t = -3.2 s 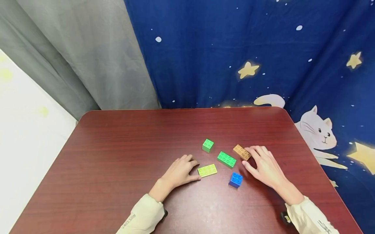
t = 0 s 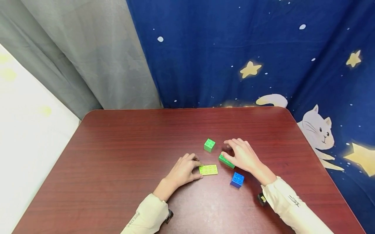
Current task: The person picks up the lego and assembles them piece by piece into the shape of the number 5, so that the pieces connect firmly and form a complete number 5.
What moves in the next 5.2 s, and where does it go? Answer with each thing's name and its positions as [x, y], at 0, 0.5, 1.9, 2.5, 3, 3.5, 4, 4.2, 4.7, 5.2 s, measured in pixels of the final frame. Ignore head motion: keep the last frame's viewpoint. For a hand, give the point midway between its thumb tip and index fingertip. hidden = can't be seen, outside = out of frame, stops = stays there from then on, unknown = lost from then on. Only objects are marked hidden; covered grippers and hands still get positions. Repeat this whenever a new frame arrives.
small green square brick: [209, 146] [209, 146] [208, 145] [212, 148] [213, 160] [214, 165] stops
right hand: [220, 149] [213, 146] [207, 146] [210, 149] [211, 161] [211, 167] stops

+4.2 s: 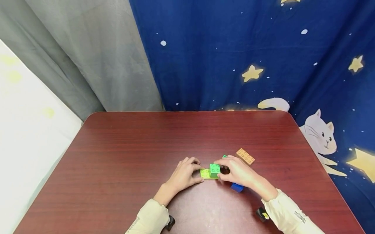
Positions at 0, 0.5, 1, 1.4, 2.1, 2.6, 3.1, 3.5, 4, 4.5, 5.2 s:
long green brick: [225, 157] [225, 157] [225, 157] [225, 157] [225, 157] [225, 157] [225, 157] [225, 157] [225, 157] [230, 163] [229, 162]
right hand: [212, 171] [213, 171] [213, 172] [215, 172] [215, 174] [214, 174] [213, 173] [217, 170] [231, 163] stops

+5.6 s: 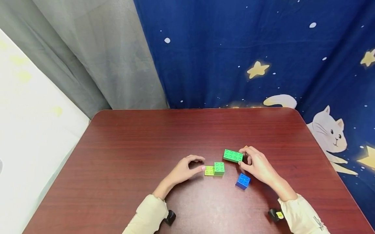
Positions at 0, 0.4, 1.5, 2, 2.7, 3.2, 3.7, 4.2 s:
long green brick: [233, 156] [230, 153] [216, 159] [215, 163] [216, 164] stops
left hand: [202, 165] [203, 158] [209, 160] [207, 163] [208, 165] stops
right hand: [236, 158] [233, 156] [220, 161] [220, 165] [220, 166] stops

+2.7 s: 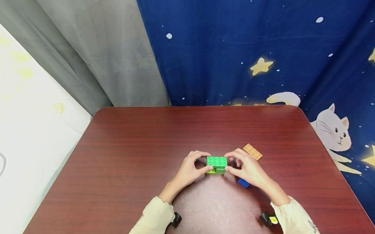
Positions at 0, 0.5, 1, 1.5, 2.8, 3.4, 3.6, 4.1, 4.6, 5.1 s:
right hand: [222, 164] [222, 165] [222, 165] [221, 166] [221, 166] [222, 166] [222, 166] [242, 180] [243, 183] [243, 179]

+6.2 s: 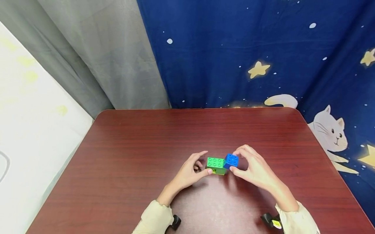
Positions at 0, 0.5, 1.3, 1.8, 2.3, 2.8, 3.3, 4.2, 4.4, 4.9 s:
blue square brick: [231, 161] [222, 157] [213, 157] stops
right hand: [228, 165] [219, 160] [210, 159] [210, 160] [211, 160] [212, 160] [212, 160] [212, 161] [212, 161] [219, 157]

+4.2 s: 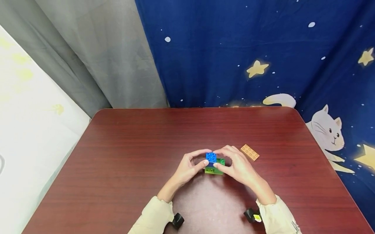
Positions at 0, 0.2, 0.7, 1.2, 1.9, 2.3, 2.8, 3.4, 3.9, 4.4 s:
flat orange lego plate: [250, 152] [250, 152] [250, 152] [250, 152] [250, 152] [249, 152] [245, 146] [233, 145] [224, 150] [219, 154]
left hand: [206, 158] [206, 157] [206, 156] [193, 150] [192, 152] [192, 151] [193, 152] [196, 153] [199, 154] [203, 154]
right hand: [210, 161] [210, 161] [217, 157] [246, 150] [251, 158] [252, 157] [248, 151] [237, 148] [227, 153] [223, 156]

